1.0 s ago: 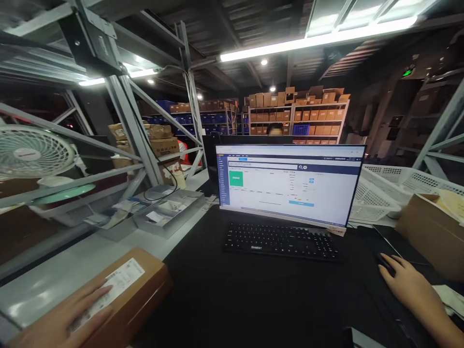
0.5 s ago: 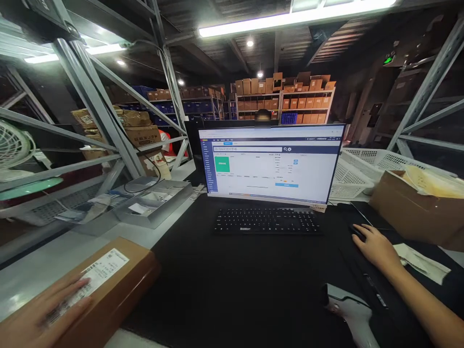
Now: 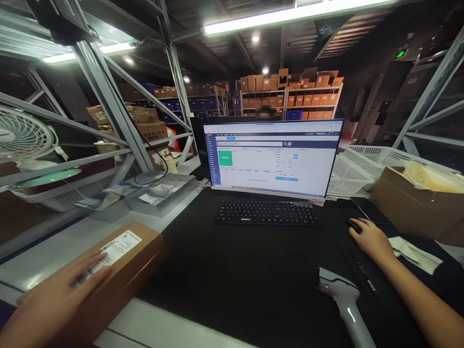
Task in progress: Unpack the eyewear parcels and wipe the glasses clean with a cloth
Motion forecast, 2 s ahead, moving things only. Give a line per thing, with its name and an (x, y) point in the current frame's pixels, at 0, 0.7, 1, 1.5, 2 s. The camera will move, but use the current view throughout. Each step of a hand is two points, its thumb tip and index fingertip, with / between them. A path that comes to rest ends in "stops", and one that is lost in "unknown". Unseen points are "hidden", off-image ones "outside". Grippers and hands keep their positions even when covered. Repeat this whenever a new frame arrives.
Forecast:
brown cardboard parcel with label: (109, 276) (107, 275) (103, 278) (128, 269) (162, 256)
grey barcode scanner: (344, 302) (344, 302) (344, 302) (344, 302) (388, 330)
black computer mouse: (355, 226) (356, 226) (356, 226) (357, 238) (357, 238)
left hand: (104, 260)/(104, 255) (102, 261)/(96, 255) (57, 281)/(6, 281) unknown

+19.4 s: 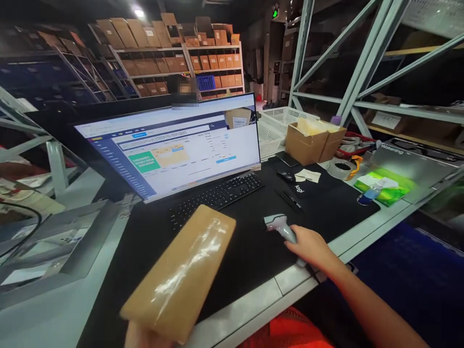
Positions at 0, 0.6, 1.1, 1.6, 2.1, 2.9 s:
brown cardboard parcel with label: (181, 273) (175, 253) (181, 253) (172, 276) stops
grey barcode scanner: (284, 230) (329, 203) (331, 207) stops
black utility knife: (285, 200) (285, 200) (283, 197) (259, 241) (231, 284) (256, 207)
left hand: (149, 286)/(162, 275) (125, 288)/(129, 266) (199, 256)/(198, 206) (212, 306)/(208, 256) (208, 291)/(197, 257) (208, 289)/(199, 259)
right hand: (289, 242)/(288, 235) (329, 207)/(336, 207) (280, 203)/(286, 202) (264, 243)/(254, 238) (245, 273)/(233, 266) (262, 208)/(259, 201)

